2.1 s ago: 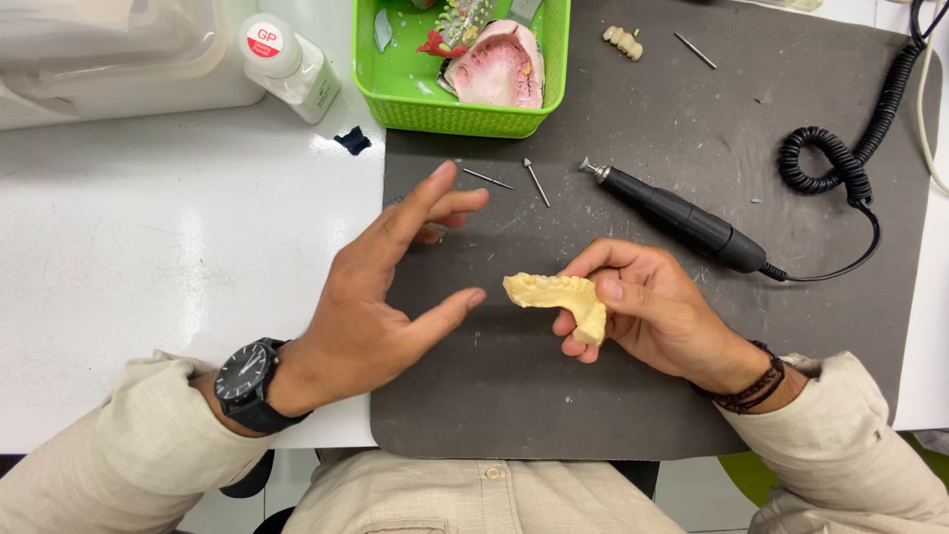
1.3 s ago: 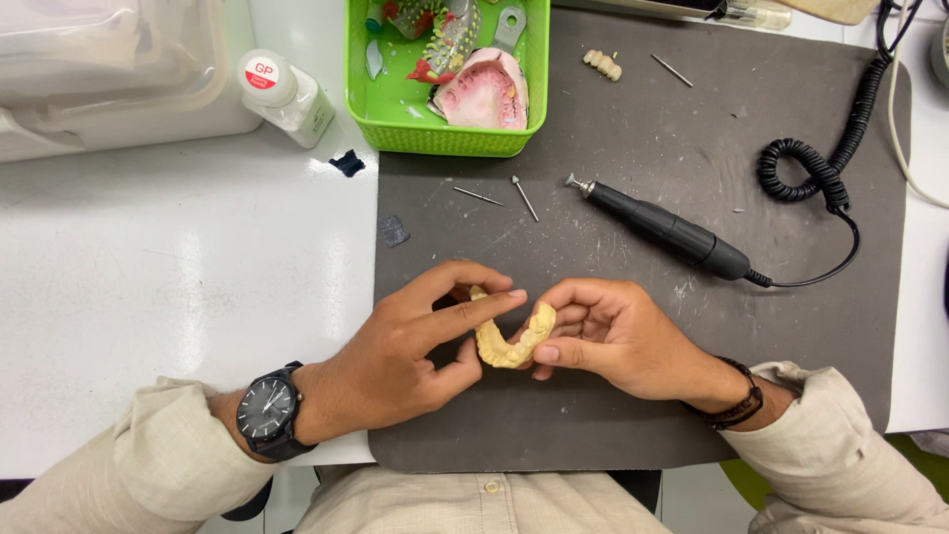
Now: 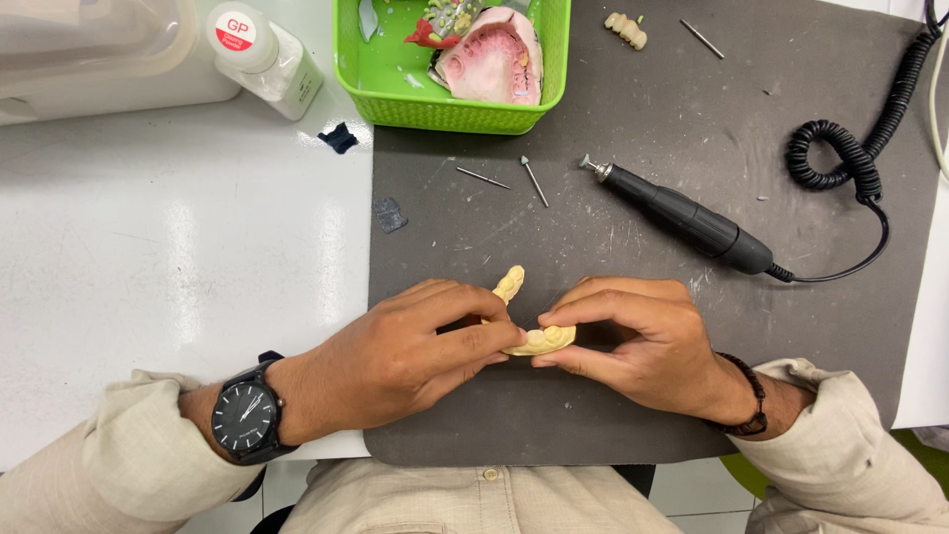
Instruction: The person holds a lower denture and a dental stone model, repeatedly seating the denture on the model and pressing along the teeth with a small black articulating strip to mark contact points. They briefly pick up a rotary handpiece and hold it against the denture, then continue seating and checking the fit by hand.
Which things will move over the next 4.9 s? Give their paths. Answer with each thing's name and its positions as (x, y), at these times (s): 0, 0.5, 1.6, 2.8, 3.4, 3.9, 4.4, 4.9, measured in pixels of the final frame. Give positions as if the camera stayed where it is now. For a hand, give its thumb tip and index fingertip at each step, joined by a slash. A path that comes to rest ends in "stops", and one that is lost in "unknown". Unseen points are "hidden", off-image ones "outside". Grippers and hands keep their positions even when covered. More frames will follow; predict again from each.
yellow dental arch model: (531, 335) (523, 321) (530, 294) (524, 384) (525, 385) (527, 388) (534, 391) (533, 392)
left hand: (498, 370)/(519, 339) (485, 351)/(511, 327) (488, 362)/(497, 341) (499, 386)/(483, 380) (498, 387)/(481, 380) (495, 394)/(476, 386) (490, 401)/(446, 402) (490, 403)/(436, 403)
right hand: (541, 363)/(545, 318) (541, 347)/(541, 306) (545, 322)/(560, 308) (546, 397)/(552, 388) (548, 399)/(552, 386) (551, 408)/(558, 389) (568, 418)/(565, 400) (557, 416)/(559, 400)

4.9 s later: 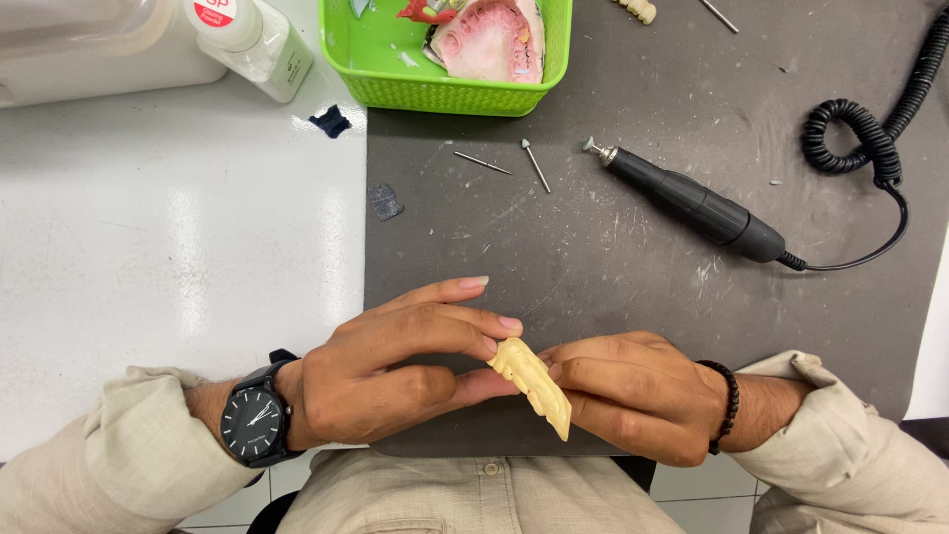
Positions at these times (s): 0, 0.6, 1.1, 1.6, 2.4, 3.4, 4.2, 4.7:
yellow dental arch model: (534, 383) (531, 385) (542, 333) (534, 299) (533, 310) (537, 338) (520, 293) (522, 287)
left hand: (490, 394)/(435, 394) (485, 393)/(442, 396) (509, 374)/(485, 349) (498, 339)/(523, 271) (498, 344)/(510, 282) (496, 353)/(506, 313) (391, 270)/(398, 280) (365, 199)/(368, 143)
right hand: (558, 407)/(560, 391) (559, 408)/(560, 392) (543, 385)/(548, 366) (546, 367)/(547, 352) (540, 347)/(559, 334) (521, 362)/(551, 311) (537, 310)/(527, 281) (556, 289)/(545, 263)

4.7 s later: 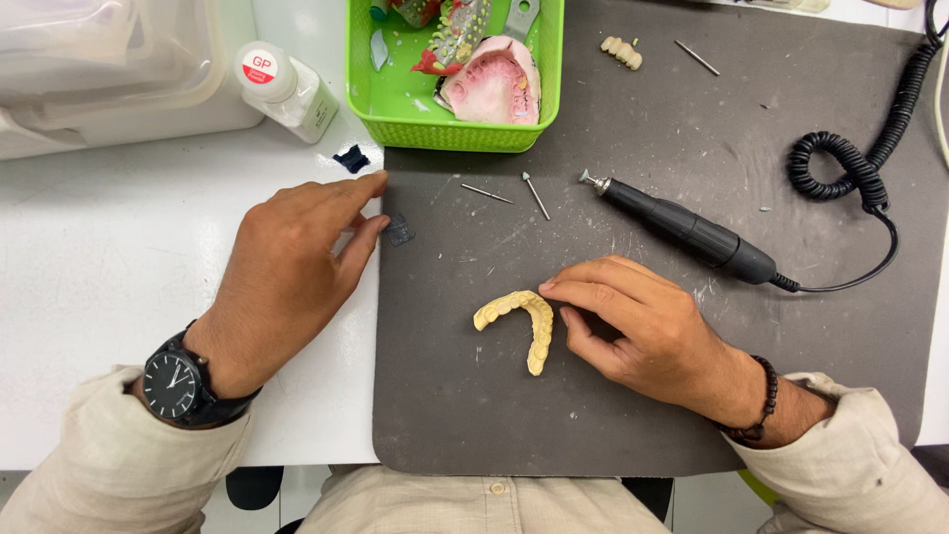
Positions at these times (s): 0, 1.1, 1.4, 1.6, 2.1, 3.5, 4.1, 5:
small dark articulating paper strip: (397, 230) (394, 224) (392, 223) (388, 221) (387, 223) (538, 302) (520, 326) (532, 324)
left hand: (382, 229)/(386, 178) (377, 228)/(418, 152) (378, 231)/(423, 166) (375, 235)/(416, 150) (382, 234)/(413, 148) (490, 353)/(506, 269) (501, 334)/(517, 260) (500, 326)/(492, 305)
right hand: (561, 313)/(550, 288) (556, 290)/(542, 271) (552, 292)/(540, 270) (548, 291)/(539, 273) (548, 293)/(541, 273) (553, 310)/(562, 291) (535, 335)/(551, 307) (550, 331)/(560, 318)

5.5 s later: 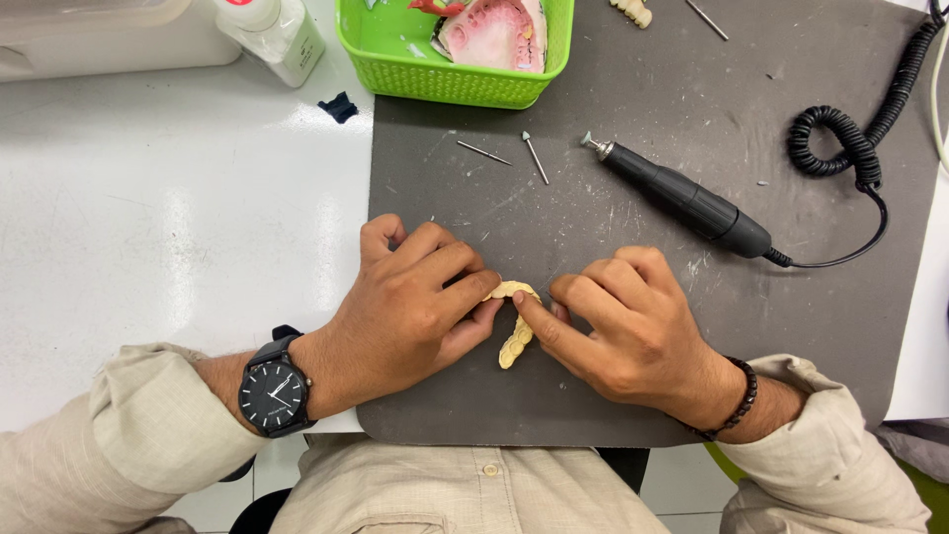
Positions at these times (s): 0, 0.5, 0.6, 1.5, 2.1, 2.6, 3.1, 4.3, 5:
small dark articulating paper strip: hidden hidden hidden hidden (560, 275) (541, 290) (529, 313) (534, 315) (525, 322)
small ivory dental crown: hidden hidden hidden hidden (455, 243) (455, 243) (455, 243) (485, 312) (495, 329)
left hand: (493, 312)/(491, 294) (498, 310)/(493, 296) (499, 307)/(487, 304) (464, 272)/(469, 258) (484, 319)/(504, 304) (488, 333)/(507, 301) (501, 370)/(492, 331) (485, 327)/(481, 305) (497, 349)/(492, 325)
right hand: (546, 316)/(519, 300) (530, 316)/(515, 296) (531, 319)/(515, 297) (567, 326)/(540, 302) (572, 282)/(560, 257) (554, 297)/(556, 279) (542, 327)/(549, 319) (547, 329)/(556, 321) (533, 336)/(539, 322)

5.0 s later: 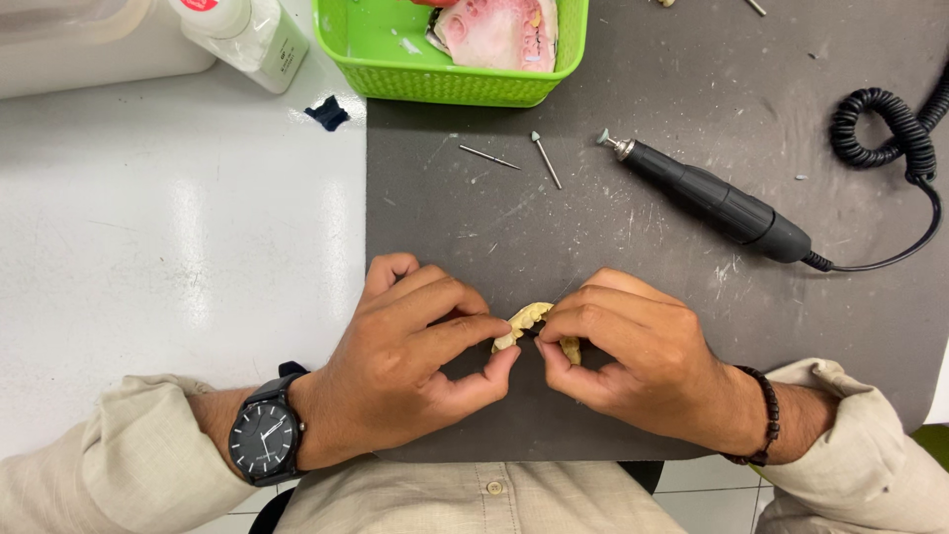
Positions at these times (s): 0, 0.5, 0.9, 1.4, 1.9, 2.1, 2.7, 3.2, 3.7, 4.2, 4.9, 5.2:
yellow dental arch model: (534, 316) (534, 316) (534, 316) (534, 316) (534, 316) (534, 316) (534, 316) (547, 319) (552, 319) (558, 326) (547, 321) (547, 321)
small ivory dental crown: (504, 340) (512, 346) (502, 350) (515, 357) (529, 355) (532, 350) (528, 339) (528, 336) (545, 326) hidden hidden hidden
left hand: (507, 358)/(501, 335) (516, 368)/(508, 342) (505, 365)/(494, 345) (526, 380)/(513, 352) (543, 377)/(522, 354) (542, 372)/(527, 345) (539, 353)/(528, 338) (527, 361)/(543, 324) (544, 352)/(548, 336) (538, 346)/(539, 331) (526, 384)/(523, 357) (533, 391)/(530, 359)
right hand: (545, 342)/(551, 331) (545, 345)/(550, 333) (550, 345)/(546, 334) (548, 345)/(559, 336) (549, 339)/(570, 335) (553, 334)/(575, 329) (554, 340)/(562, 323) (555, 346)/(560, 324) (563, 341)/(575, 314) (564, 346)/(576, 301) (557, 342)/(586, 342) (547, 340)/(576, 340)

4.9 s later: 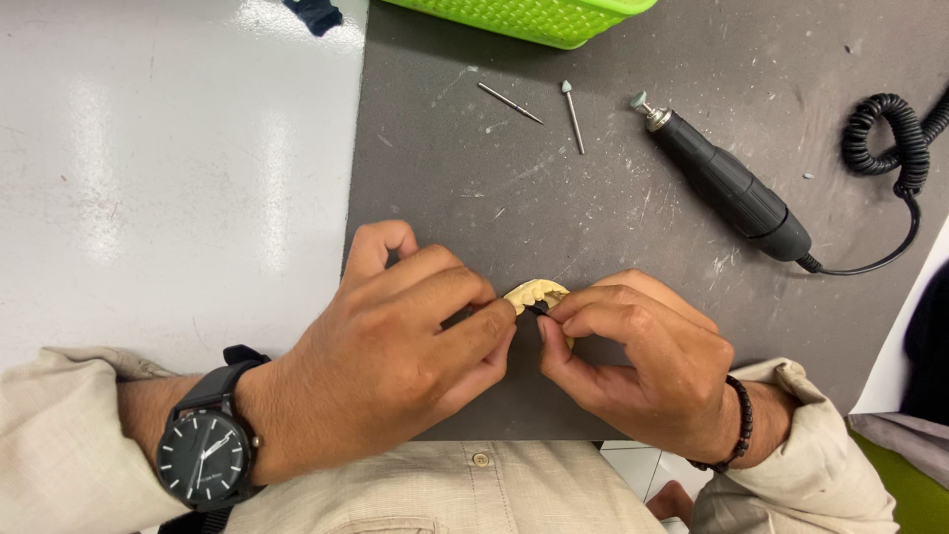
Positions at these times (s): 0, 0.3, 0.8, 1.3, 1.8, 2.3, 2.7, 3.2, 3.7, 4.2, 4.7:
yellow dental arch model: (537, 295) (537, 295) (537, 295) (535, 295) (533, 299) (535, 320) (535, 321) (557, 322) (538, 320) (528, 331) (528, 308)
small dark articulating paper strip: (538, 309) (535, 308) (529, 307) (527, 304) (528, 305) (527, 309) (525, 304) (542, 293) (528, 310) (520, 312) (535, 315)
left hand: (505, 359)/(506, 332) (510, 366)/(512, 334) (508, 353)/(510, 329) (516, 347)/(517, 315) (491, 332)/(510, 307) (501, 330)/(515, 307) (497, 329)/(510, 303) (504, 338)/(527, 297) (495, 344)/(507, 312) (501, 329)/(494, 310) (489, 320)/(515, 286)
right hand: (538, 317)/(574, 320) (529, 314)/(564, 318) (528, 311)/(556, 306) (533, 315)/(544, 298) (543, 310)/(553, 294) (553, 304)/(547, 281) (548, 300)/(548, 281) (566, 285)/(555, 274) (550, 301)/(553, 280) (538, 307)/(538, 290) (561, 311)/(553, 277)

